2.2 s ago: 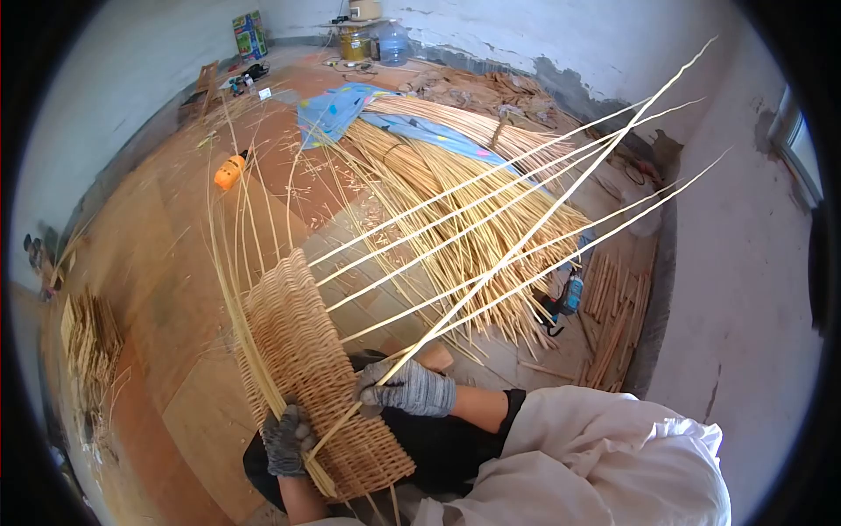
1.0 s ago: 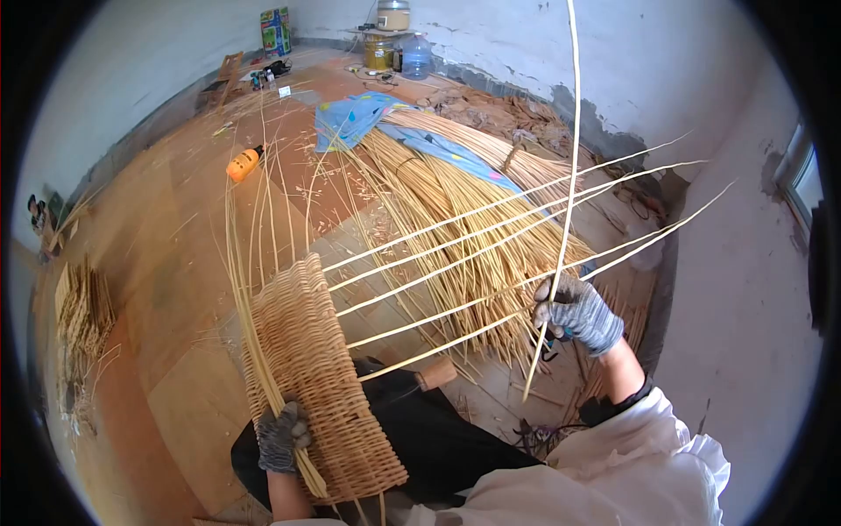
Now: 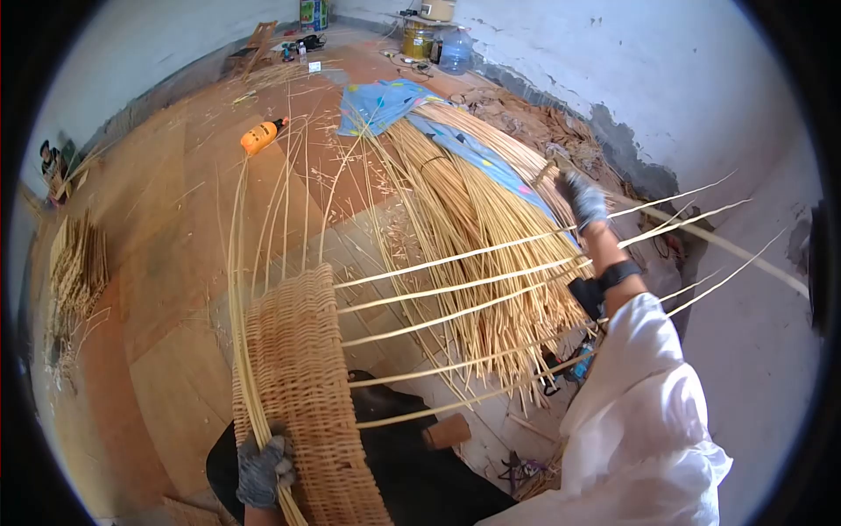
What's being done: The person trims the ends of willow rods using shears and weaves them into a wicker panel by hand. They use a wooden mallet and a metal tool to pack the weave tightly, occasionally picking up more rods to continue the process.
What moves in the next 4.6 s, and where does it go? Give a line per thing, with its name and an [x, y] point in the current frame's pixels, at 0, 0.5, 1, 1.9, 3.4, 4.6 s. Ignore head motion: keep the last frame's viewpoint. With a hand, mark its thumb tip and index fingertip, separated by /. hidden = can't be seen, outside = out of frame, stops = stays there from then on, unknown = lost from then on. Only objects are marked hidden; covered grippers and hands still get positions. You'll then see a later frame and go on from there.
woven wicker panel: [302, 401] [294, 373] [299, 377] [278, 423] [295, 435] [292, 436]
small bunch of willow rods: [244, 375] [236, 348] [240, 343] [230, 368] [276, 378] [289, 377]
metal awl with wooden handle: [438, 435] [434, 440] [434, 439] [429, 442] [428, 445] [419, 453]
single willow rod: [670, 220] [640, 369] [651, 367] hidden [550, 440] [519, 450]
left hand: [274, 435]/[276, 429] [274, 446]/[267, 430] [276, 441]/[274, 427] [277, 439]/[281, 435] [352, 487]/[321, 425] [345, 469]/[326, 427]
right hand: [568, 173]/[559, 172] [513, 256]/[511, 252] [520, 248]/[518, 243] [545, 215]/[542, 205] [477, 455]/[482, 444] [428, 444]/[433, 440]

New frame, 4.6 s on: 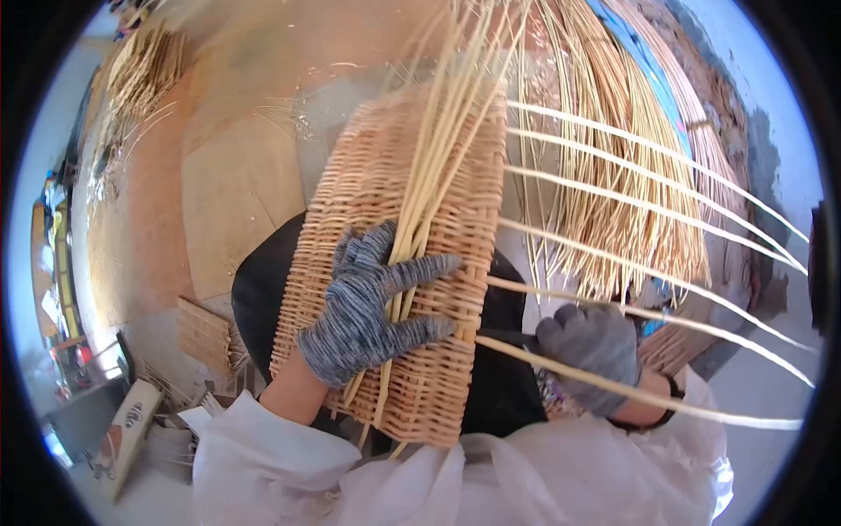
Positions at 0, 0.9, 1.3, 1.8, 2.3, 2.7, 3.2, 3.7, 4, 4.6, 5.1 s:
woven wicker panel: [394, 263] [405, 261] [414, 264] [417, 252] [417, 245] [413, 244] [410, 218] [406, 235] [396, 241] [384, 263] [374, 251]
small bunch of willow rods: [427, 178] [426, 183] [436, 199] [442, 185] [436, 176] [443, 187] [439, 181] [444, 175] [430, 179] [433, 171] [422, 190]
metal awl with wooden handle: [536, 342] [542, 406] [530, 402] [565, 362] [539, 394] [560, 375] [542, 341] [527, 320] [527, 296] [552, 313] [553, 316]
single willow rod: [644, 396] [649, 290] [641, 305] [649, 300] [649, 295] [652, 273] [619, 251] [648, 235] [654, 229] [709, 265] [749, 245]
left hand: [453, 334]/[449, 264] [424, 302]/[436, 254] [423, 403]/[455, 268] [433, 379]/[455, 247] [431, 378]/[451, 245] [452, 395]/[467, 263] [463, 379]/[470, 258] [457, 367]/[465, 239] [452, 346]/[449, 233] [409, 302]/[399, 236] [412, 282]/[410, 231]
right hand: [552, 337]/[560, 334] [548, 437]/[536, 391] [544, 439]/[531, 395] [556, 392]/[554, 346] [546, 430]/[540, 387] [581, 402]/[563, 365] [566, 354]/[543, 327] [550, 354]/[525, 345] [542, 307]/[528, 279] [419, 246]/[433, 251] [378, 160]/[386, 148]

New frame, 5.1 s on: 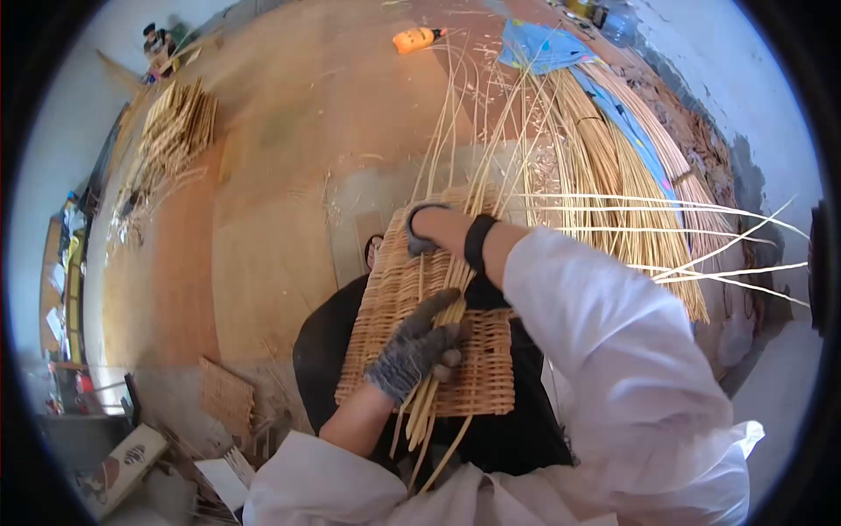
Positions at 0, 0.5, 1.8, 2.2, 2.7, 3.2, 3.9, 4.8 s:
woven wicker panel: [427, 309] [433, 311] [442, 298] [444, 298] [433, 299] [434, 305] [456, 309] [446, 297]
small bunch of willow rods: [463, 263] [454, 248] [453, 251] [459, 249] [450, 252] [454, 255] [469, 273] [461, 265]
metal awl with wooden handle: [564, 346] [565, 346] [563, 345] [564, 342] [554, 338] [549, 350] [559, 420] [561, 377]
single willow rod: [703, 258] [662, 283] [620, 306] [616, 307] [601, 293] [609, 295] [623, 315] [605, 280]
single willow rod: [422, 274] [675, 280] [638, 375] [629, 357] [613, 341] [629, 346] [625, 355] [613, 319]
left hand: [458, 330]/[452, 295] [461, 351]/[454, 309] [474, 390]/[462, 307] [480, 396]/[467, 306] [482, 381]/[470, 305] [485, 383]/[474, 307] [480, 430]/[487, 332] [486, 408]/[482, 321]
right hand: [411, 243]/[416, 233] [610, 358]/[611, 345] [621, 381]/[617, 385] [607, 373]/[602, 367] [577, 362]/[583, 358] [554, 356]/[564, 340] [573, 447]/[559, 411] [577, 395]/[553, 373]

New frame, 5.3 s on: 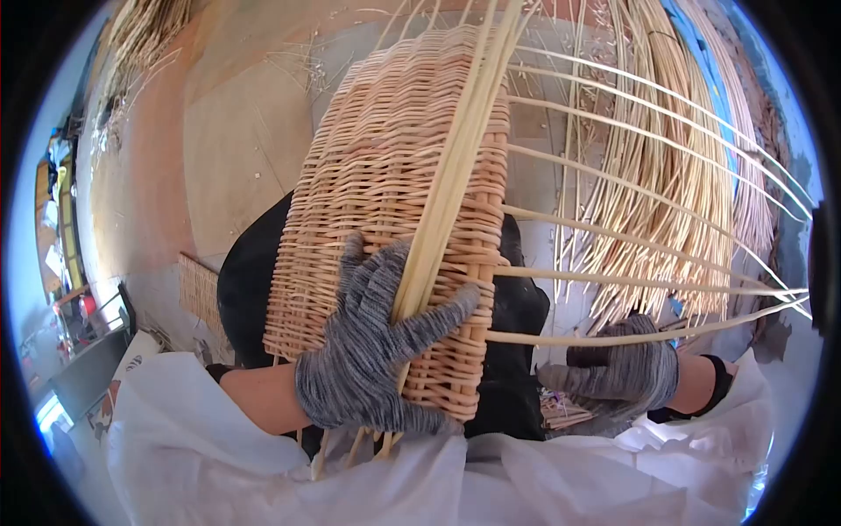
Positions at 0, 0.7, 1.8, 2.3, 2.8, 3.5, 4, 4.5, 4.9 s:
woven wicker panel: [392, 224] [391, 313] [396, 298] [390, 290] [377, 294] [409, 206] hidden hidden hidden
small bunch of willow rods: [449, 184] [471, 272] [472, 234] [454, 237] [449, 241] [320, 94] hidden hidden hidden
metal awl with wooden handle: [565, 362] [551, 387] [572, 410] [562, 410] [569, 474] [570, 274] hidden hidden hidden
single willow rod: [657, 284] [681, 396] [699, 374] [680, 364] [689, 373] hidden hidden hidden hidden
single willow rod: [657, 337] [678, 418] [682, 401] [659, 400] [722, 425] hidden hidden hidden hidden
single willow rod: hidden hidden [646, 447] [624, 461] [647, 500] [681, 416] hidden hidden hidden
left hand: [452, 426]/[473, 297] [443, 402]/[467, 326] [445, 431]/[474, 315] [451, 432]/[477, 332] [455, 427]/[478, 332] [310, 211]/[321, 196] unknown
right hand: [571, 400]/[547, 379] [557, 408]/[556, 384] [658, 457]/[638, 434] [570, 449]/[591, 447] [547, 495]/[567, 486] [554, 313]/[578, 301] unknown

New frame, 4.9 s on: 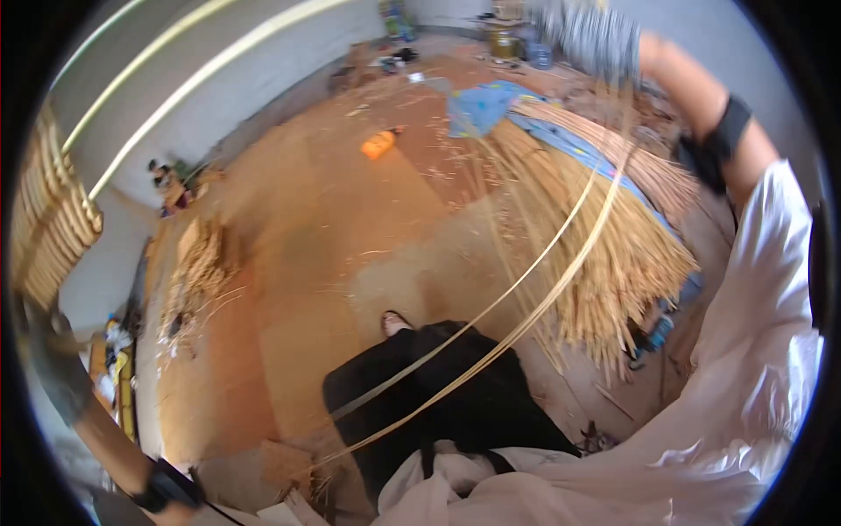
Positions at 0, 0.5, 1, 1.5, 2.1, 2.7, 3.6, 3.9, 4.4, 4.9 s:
woven wicker panel: [53, 217] [212, 329] [421, 391] [433, 379] [384, 369] [386, 361] [389, 359] [383, 359] [377, 365] [377, 363]
small bunch of willow rods: [167, 326] [218, 412] [265, 276] [545, 285] [399, 270] [406, 284] [405, 287] [401, 283] [394, 287] [394, 286]
metal awl with wooden handle: [300, 269] [323, 275] hidden hidden [525, 354] [489, 353] [482, 350] [452, 325] stops
left hand: [32, 315]/[28, 292] [282, 387]/[271, 366] [336, 358]/[327, 325] [511, 360]/[515, 336] [413, 331]/[409, 314] [422, 365]/[423, 311] [421, 362]/[421, 309] [419, 357]/[418, 307] stops
right hand: [550, 98]/[493, 65] [321, 357]/[322, 315] [474, 376]/[474, 367] [439, 436]/[429, 428] [504, 363]/[502, 369] [491, 370]/[480, 338] [481, 358]/[477, 350] [473, 329]/[450, 314] [455, 334]/[445, 324] [463, 337]/[455, 332]

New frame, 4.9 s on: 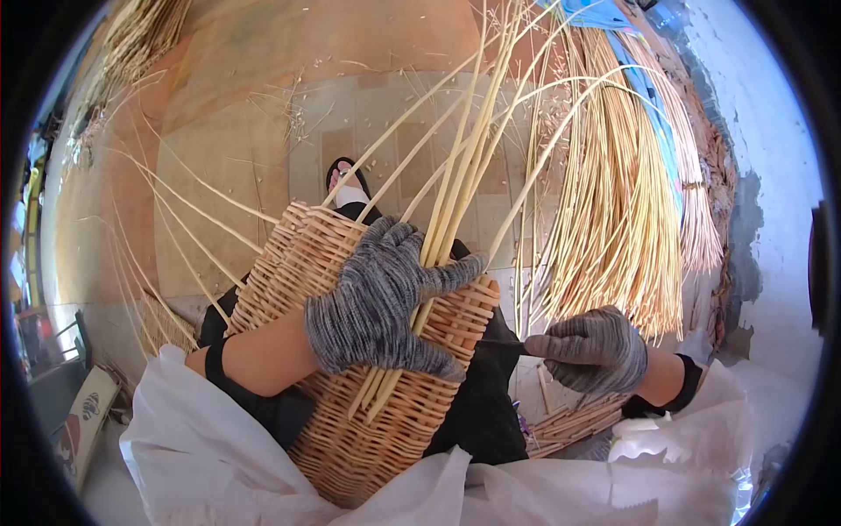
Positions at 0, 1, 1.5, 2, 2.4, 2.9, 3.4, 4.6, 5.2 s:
woven wicker panel: [364, 352] [382, 405] [388, 497] [387, 418] [404, 400] [389, 397] [391, 387] [426, 390] [393, 360]
small bunch of willow rods: [455, 191] [486, 169] [486, 217] [549, 204] [551, 211] [551, 204] [551, 194] [543, 208] [525, 185]
metal awl with wooden handle: [526, 347] [558, 351] [601, 426] [581, 368] [603, 387] [593, 383] [574, 358] [538, 441] [547, 410]
single willow rod: hidden hidden [702, 475] [641, 442] [663, 431] [671, 452] [682, 426] [632, 408] [637, 384]
left hand: [449, 376]/[472, 260] [458, 267]/[463, 194] [453, 412]/[451, 370] [488, 339]/[512, 262] [491, 386]/[524, 272] [491, 377]/[527, 268] [493, 368]/[514, 260] [490, 365]/[530, 255] [484, 350]/[513, 243]
right hand: [545, 376]/[528, 348] [569, 373]/[586, 331] [588, 498]/[599, 475] [626, 432]/[614, 417] [605, 424]/[623, 422] [585, 407]/[616, 417] [572, 396]/[575, 359] [538, 474]/[540, 432] [560, 432]/[542, 393]

